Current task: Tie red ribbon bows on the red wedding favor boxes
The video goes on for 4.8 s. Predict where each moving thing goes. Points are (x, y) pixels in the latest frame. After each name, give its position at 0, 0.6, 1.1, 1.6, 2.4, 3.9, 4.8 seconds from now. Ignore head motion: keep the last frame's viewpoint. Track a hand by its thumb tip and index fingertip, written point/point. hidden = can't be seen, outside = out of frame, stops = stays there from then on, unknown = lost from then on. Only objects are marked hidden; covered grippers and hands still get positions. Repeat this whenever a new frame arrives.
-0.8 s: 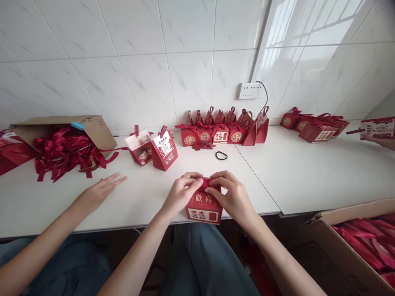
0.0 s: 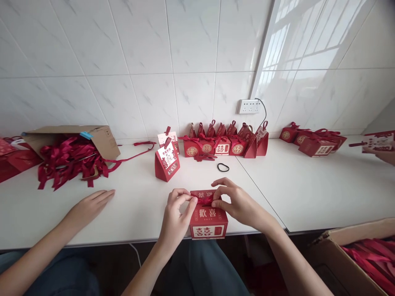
left hand: (194, 198)/(195, 204) (190, 200)/(190, 211) (204, 204)/(208, 201) (207, 202)/(209, 204) stops
right hand: (214, 200)/(216, 206) (224, 199)/(226, 204) (217, 199)/(219, 206) (219, 200)/(220, 210) (220, 204)/(222, 213) (219, 198)/(224, 210) (217, 215)/(225, 205)

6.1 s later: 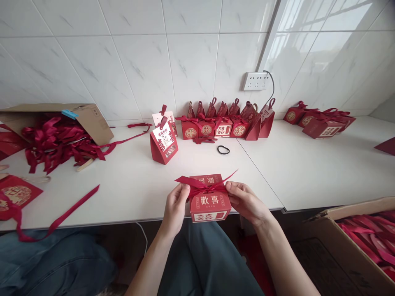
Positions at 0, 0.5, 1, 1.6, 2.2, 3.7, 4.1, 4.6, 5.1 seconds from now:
red rectangular favor box with ribbon bow: (209, 199) (207, 197) (191, 187) (195, 190) (194, 194) (199, 197) (198, 197) (198, 198) (195, 199)
left hand: (190, 184)/(190, 196) (194, 200)/(185, 180) (172, 181)/(173, 178) (177, 182)/(172, 183) (184, 202)/(180, 205) (196, 185)/(194, 189) (196, 186)/(194, 188) (195, 184)/(193, 187) (181, 178)/(179, 179)
right hand: (226, 184)/(233, 195) (240, 178)/(223, 175) (227, 179)/(221, 193) (211, 199)/(216, 222) (202, 211)/(200, 231) (207, 223)/(217, 234) (218, 181)/(223, 193) (221, 195)/(233, 218) (208, 160)/(219, 178)

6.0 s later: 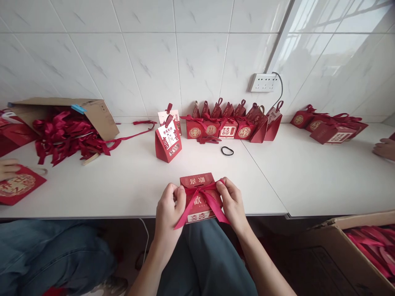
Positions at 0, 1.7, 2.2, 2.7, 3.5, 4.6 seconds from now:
red rectangular favor box with ribbon bow: (200, 198) (200, 198) (199, 198) (200, 198) (200, 196) (243, 202)
left hand: (183, 187)/(176, 203) (185, 180)/(182, 177) (120, 177)/(129, 186) unknown
right hand: (219, 180)/(221, 193) (227, 177)/(225, 189) (212, 174)/(217, 186) (223, 185)/(222, 179) (203, 217)/(217, 169) (240, 215)/(290, 189)

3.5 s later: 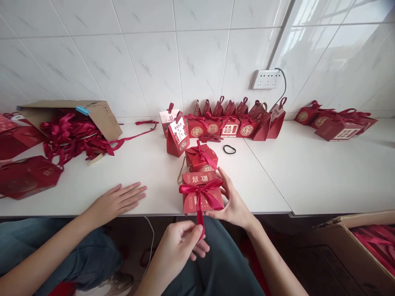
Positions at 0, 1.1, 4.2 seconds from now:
red rectangular favor box with ribbon bow: (202, 193) (245, 199) (268, 188)
left hand: (207, 223)/(207, 235) (253, 227)/(260, 233) unknown
right hand: (205, 214)/(218, 166) (242, 212)/(292, 186) (322, 175)/(363, 147)

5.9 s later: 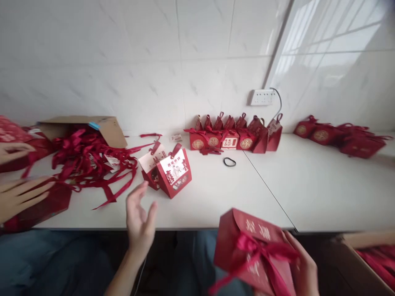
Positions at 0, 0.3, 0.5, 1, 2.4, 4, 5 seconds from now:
red rectangular favor box with ribbon bow: (254, 253) (246, 237) (246, 236) (247, 237) (334, 236) outside hidden
left hand: (155, 196)/(147, 183) (223, 229)/(219, 214) (225, 219)/(218, 227) (222, 213)/(218, 229) (227, 205)/(221, 190) unknown
right hand: (255, 275)/(286, 233) (245, 264)/(280, 219) (246, 265)/(280, 217) (247, 266)/(282, 218) (379, 244)/(317, 222) outside unknown

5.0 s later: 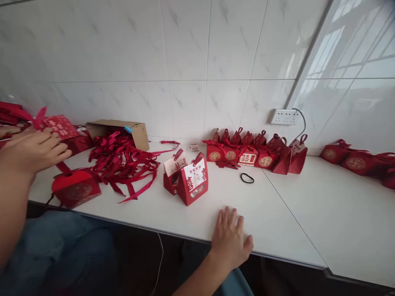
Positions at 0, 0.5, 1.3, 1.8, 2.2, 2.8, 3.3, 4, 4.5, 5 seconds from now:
red triangular favor box with white card and window: (193, 181) (193, 181) (215, 219) (214, 220) (214, 219) (213, 218) (213, 219) (219, 209) (223, 210) (221, 212)
left hand: (252, 236)/(243, 217) (201, 200)/(202, 191) (210, 204)/(207, 203) (213, 197)/(210, 193) (214, 199)/(221, 189) (215, 199)/(220, 190) (213, 200)/(209, 179) (213, 224)/(190, 193) (228, 245)/(195, 194) (237, 247)/(199, 197)

